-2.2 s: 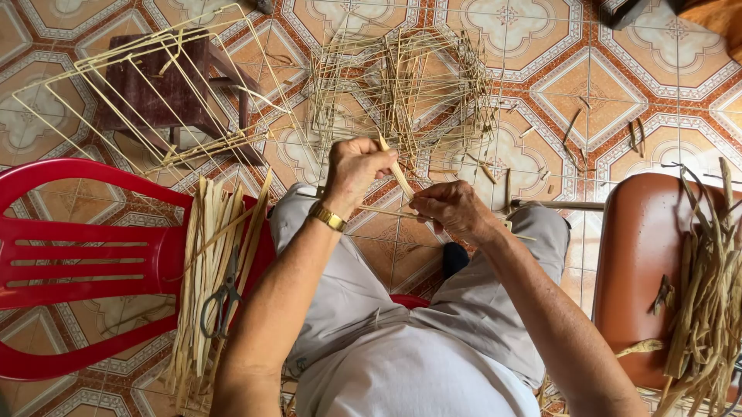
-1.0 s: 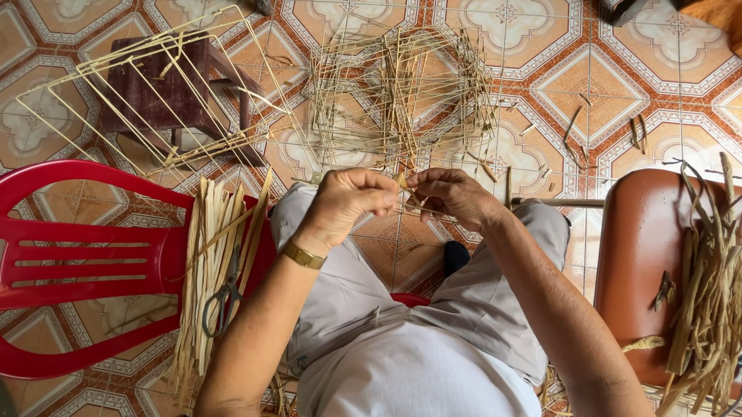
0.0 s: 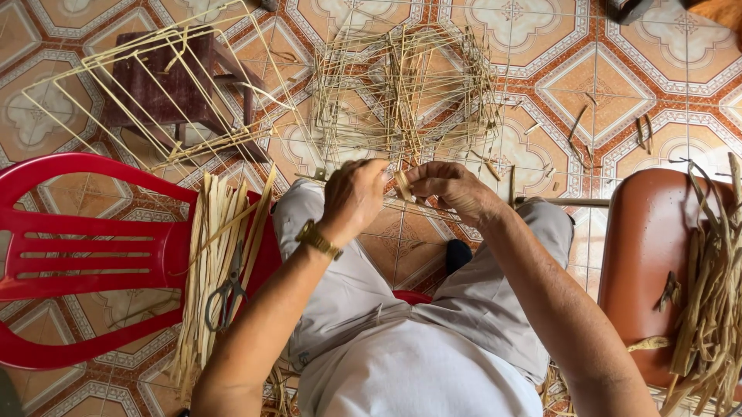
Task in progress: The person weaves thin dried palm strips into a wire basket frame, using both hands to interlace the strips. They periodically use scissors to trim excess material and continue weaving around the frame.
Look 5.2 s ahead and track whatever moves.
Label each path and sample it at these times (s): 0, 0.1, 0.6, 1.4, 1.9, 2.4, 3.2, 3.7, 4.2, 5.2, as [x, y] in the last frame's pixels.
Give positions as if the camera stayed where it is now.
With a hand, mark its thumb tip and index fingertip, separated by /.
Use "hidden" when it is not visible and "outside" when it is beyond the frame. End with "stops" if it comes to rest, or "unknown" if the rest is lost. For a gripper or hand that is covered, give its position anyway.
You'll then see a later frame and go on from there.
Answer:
short dried palm strip: [401, 184] [401, 188] [384, 186] [389, 178] [382, 173] [382, 165] [394, 173] [400, 174] [403, 184] [402, 189]
left hand: [381, 170]/[383, 157] [380, 180]/[385, 183] [368, 174]/[360, 186] [384, 144]/[369, 137] [383, 166]/[371, 141] [380, 158]/[364, 136] [399, 192]/[391, 177] [405, 185]/[398, 185] [380, 200]/[379, 196] [387, 193]/[386, 190]
right hand: [415, 189]/[406, 183] [416, 193]/[405, 185] [412, 189]/[406, 183] [407, 187]/[402, 192] [399, 182]/[395, 190] [407, 176]/[404, 191] stops

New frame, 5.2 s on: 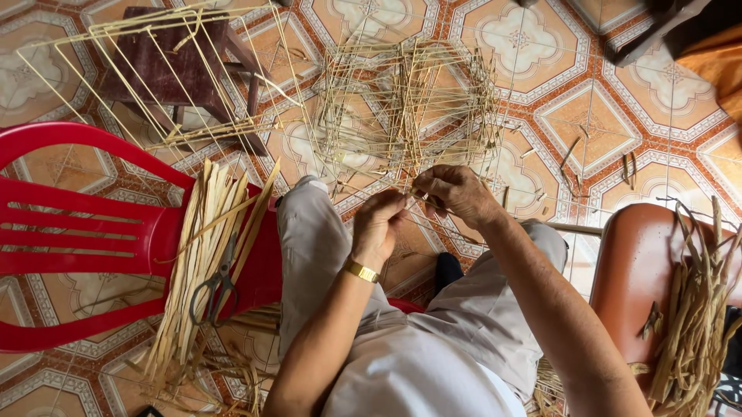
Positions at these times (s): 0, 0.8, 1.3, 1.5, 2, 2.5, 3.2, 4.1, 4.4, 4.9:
wire basket frame with metal tabs: [417, 199] [419, 193] [421, 185] [420, 185] [419, 179] [427, 180] [430, 174] [422, 202] stops
short dried palm strip: [413, 192] [400, 173] [409, 170] [405, 166] [396, 152] [408, 152] hidden [431, 179] stops
left hand: [397, 195]/[396, 192] [369, 193]/[363, 182] [416, 176]/[415, 139] [414, 173]/[408, 134] [400, 147]/[381, 117] [368, 95]/[371, 91] [421, 164]/[412, 170] [422, 178]/[427, 167] [423, 174]/[427, 168] [425, 182]/[429, 174]
right hand: [420, 179]/[417, 188] [420, 179]/[416, 187] [420, 174]/[415, 183] [420, 170]/[418, 183] [416, 164]/[413, 176] [430, 168]/[425, 174] [426, 169]/[427, 170] [431, 189]/[430, 191] [445, 189]/[445, 180] [437, 193]/[430, 190]

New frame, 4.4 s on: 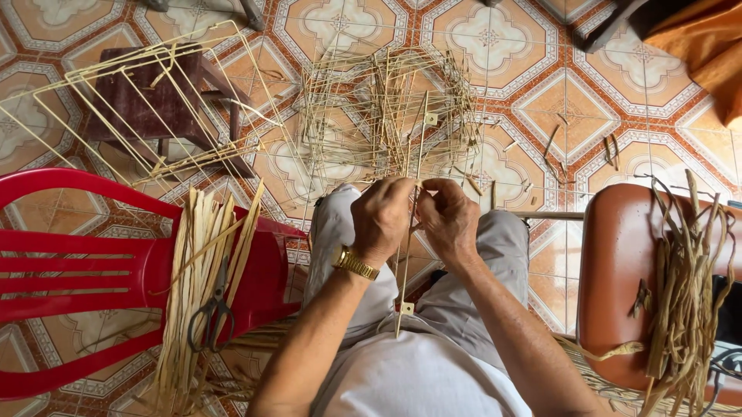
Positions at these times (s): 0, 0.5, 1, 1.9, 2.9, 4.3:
wire basket frame with metal tabs: [413, 211] [409, 211] [409, 211] [408, 210] [405, 232] [413, 233]
short dried palm strip: [417, 185] [417, 190] [415, 190] [413, 191] [410, 225] [413, 234]
left hand: [405, 182]/[408, 176] [408, 190]/[411, 182] [405, 190]/[407, 181] [409, 193]/[406, 199] [410, 230]/[406, 244] [410, 244]/[401, 257]
right hand: [429, 195]/[428, 186] [421, 199]/[414, 197] [420, 201]/[417, 198] [413, 210]/[419, 193] [402, 184]/[396, 194] [432, 217]/[418, 230]

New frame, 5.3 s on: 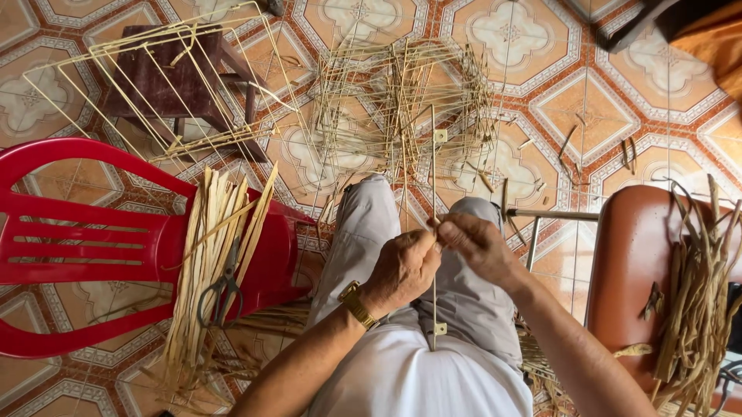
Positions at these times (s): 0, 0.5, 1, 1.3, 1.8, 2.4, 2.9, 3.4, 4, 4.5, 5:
dark-handled metal scissors: [226, 283] [226, 283] [226, 283] [226, 283] [226, 283] [226, 283] [226, 283] [226, 278] [216, 292] [334, 327] [377, 266]
wire basket frame with metal tabs: [434, 227] [429, 226] [429, 229] [433, 230] [416, 222] [448, 184] [434, 199] [423, 203] stops
short dried palm strip: [436, 232] [436, 230] [430, 235] [433, 236] [422, 218] [455, 175] [432, 187] [421, 189] [419, 190] [412, 195] [415, 196]
left hand: [436, 248]/[426, 251] [430, 241]/[421, 252] [428, 246]/[417, 254] [435, 247]/[428, 263] [411, 229]/[413, 243] [353, 237]/[355, 243] [249, 313]/[238, 311] [248, 292]/[239, 288] [231, 293]/[230, 294] [365, 325]/[381, 303] [390, 268]/[411, 260]
right hand: [444, 229]/[435, 234] [468, 211]/[448, 209] [432, 238]/[435, 221] [443, 223]/[439, 239] [456, 235]/[444, 222] [443, 194]/[481, 159] [442, 198]/[445, 191] [433, 198]/[437, 193] [433, 194]/[436, 190] [425, 194]/[432, 191] [427, 197]/[432, 192]

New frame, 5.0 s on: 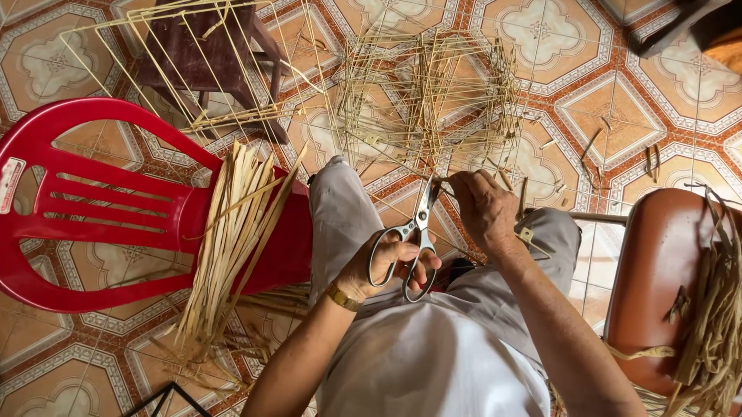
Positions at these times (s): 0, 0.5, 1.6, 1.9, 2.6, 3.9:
dark-handled metal scissors: [414, 232] [417, 232] [386, 119] [373, 83] [219, 109] [225, 166]
wire basket frame with metal tabs: [441, 189] [444, 187] [515, 164] [496, 19] [414, 54] hidden
wire basket frame with metal tabs: [230, 64] [230, 64] [230, 64] [230, 64] [230, 64] [286, 24]
left hand: [411, 247]/[430, 242] [423, 251]/[431, 245] [362, 222]/[363, 208] [373, 221]/[373, 203] [273, 244]/[248, 225] [293, 244]/[276, 238]
right hand: [452, 181]/[457, 177] [451, 181]/[455, 178] [571, 176]/[551, 188] [576, 39]/[555, 56] [385, 24]/[385, 10] [370, 47]/[380, 61]

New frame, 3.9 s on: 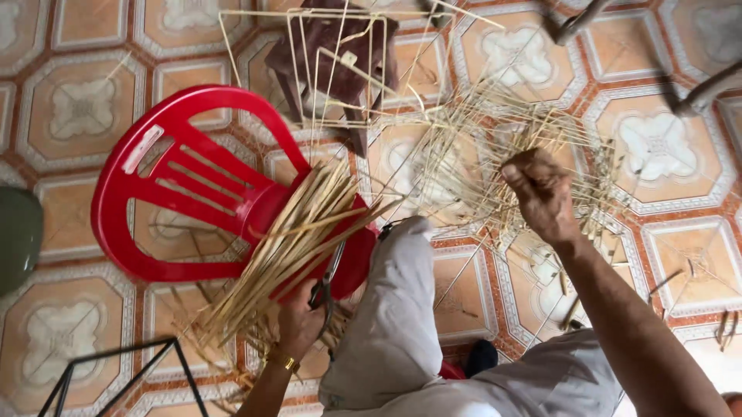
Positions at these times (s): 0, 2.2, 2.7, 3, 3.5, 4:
dark-handled metal scissors: [327, 281] [496, 325] [468, 273] [440, 238] [378, 269] [436, 381]
wire basket frame with metal tabs: [423, 98] [682, 379] [654, 327] [615, 263] [624, 284] [619, 277]
left hand: [332, 296]/[317, 280] [511, 355]/[503, 324] [485, 299]/[484, 273] [456, 262]/[451, 241] [402, 287]/[395, 270] [442, 408]/[448, 388]

